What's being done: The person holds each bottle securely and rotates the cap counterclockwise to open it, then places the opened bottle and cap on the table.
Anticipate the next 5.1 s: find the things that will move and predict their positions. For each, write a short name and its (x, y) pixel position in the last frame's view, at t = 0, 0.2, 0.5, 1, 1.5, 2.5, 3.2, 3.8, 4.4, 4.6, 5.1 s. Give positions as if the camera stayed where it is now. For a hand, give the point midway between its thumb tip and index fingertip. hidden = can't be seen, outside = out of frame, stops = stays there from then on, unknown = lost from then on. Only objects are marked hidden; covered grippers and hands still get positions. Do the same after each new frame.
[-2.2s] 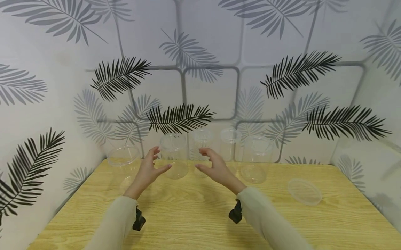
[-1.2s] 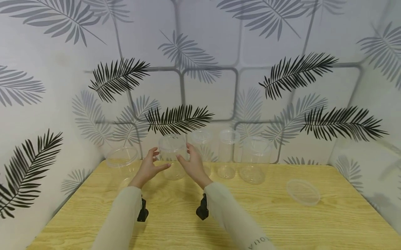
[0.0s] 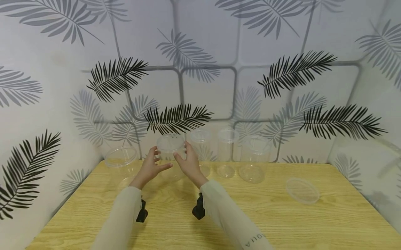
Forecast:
wide clear plastic jar: (172, 160) (172, 161) (174, 164) (181, 171) (196, 179) (213, 184) (212, 185) (212, 186) (213, 192) (212, 190) (209, 188)
wide translucent screw lid: (170, 142) (171, 144) (172, 146) (179, 152) (195, 159) (214, 161) (213, 162) (212, 163) (214, 167) (213, 166) (209, 163)
left hand: (169, 152) (169, 153) (171, 155) (177, 160) (190, 165) (208, 166) (209, 169) (209, 171) (209, 176) (208, 175) (205, 170)
right hand: (183, 145) (183, 146) (185, 148) (191, 152) (202, 155) (220, 156) (219, 159) (216, 159) (217, 162) (218, 161) (220, 159)

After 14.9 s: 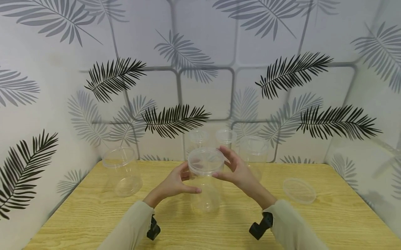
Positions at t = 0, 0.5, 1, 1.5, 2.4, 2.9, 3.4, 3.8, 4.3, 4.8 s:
wide clear plastic jar: (206, 187) (205, 187) (206, 188) (205, 187) (205, 188) (206, 191) (204, 190) (193, 182) (178, 172) (170, 165)
wide translucent screw lid: (206, 160) (206, 160) (206, 162) (205, 161) (205, 163) (207, 164) (213, 154) (227, 149) (246, 155) (259, 170)
left hand: (202, 170) (202, 169) (202, 172) (202, 170) (202, 172) (202, 174) (200, 173) (191, 168) (178, 160) (171, 155)
right hand: (216, 157) (214, 158) (214, 158) (215, 157) (213, 160) (214, 159) (219, 151) (232, 145) (248, 150) (257, 162)

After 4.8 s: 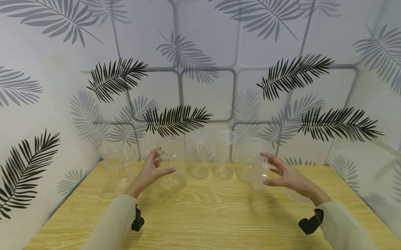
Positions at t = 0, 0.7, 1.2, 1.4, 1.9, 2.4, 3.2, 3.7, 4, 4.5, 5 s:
wide translucent screw lid: (261, 172) (272, 192) (272, 199) (272, 201) (273, 201) (271, 202) (271, 202) (271, 202) (271, 202) hidden hidden
left hand: (172, 155) (165, 156) (164, 157) (164, 156) (164, 154) (162, 147) (176, 138) (192, 145) (195, 148) stops
right hand: (258, 163) (263, 182) (259, 190) (259, 192) (259, 191) (254, 174) (237, 144) (223, 136) (215, 135) (208, 133) (206, 135)

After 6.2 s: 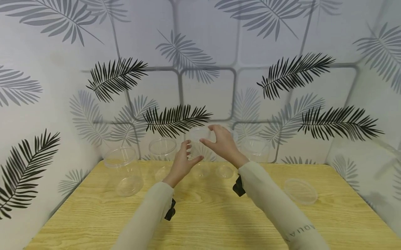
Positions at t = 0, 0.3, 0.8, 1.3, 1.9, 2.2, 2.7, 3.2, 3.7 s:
narrow clear plastic jar: (200, 156) (200, 160) (204, 170) (207, 177) (209, 181) (209, 181) (210, 185) stops
small translucent screw lid: (199, 134) (200, 137) (204, 145) (208, 151) (210, 154) stops
left hand: (199, 146) (199, 150) (202, 158) (205, 165) (208, 166) (209, 168) stops
right hand: (205, 133) (206, 135) (211, 143) (212, 149) (214, 150) (214, 152) stops

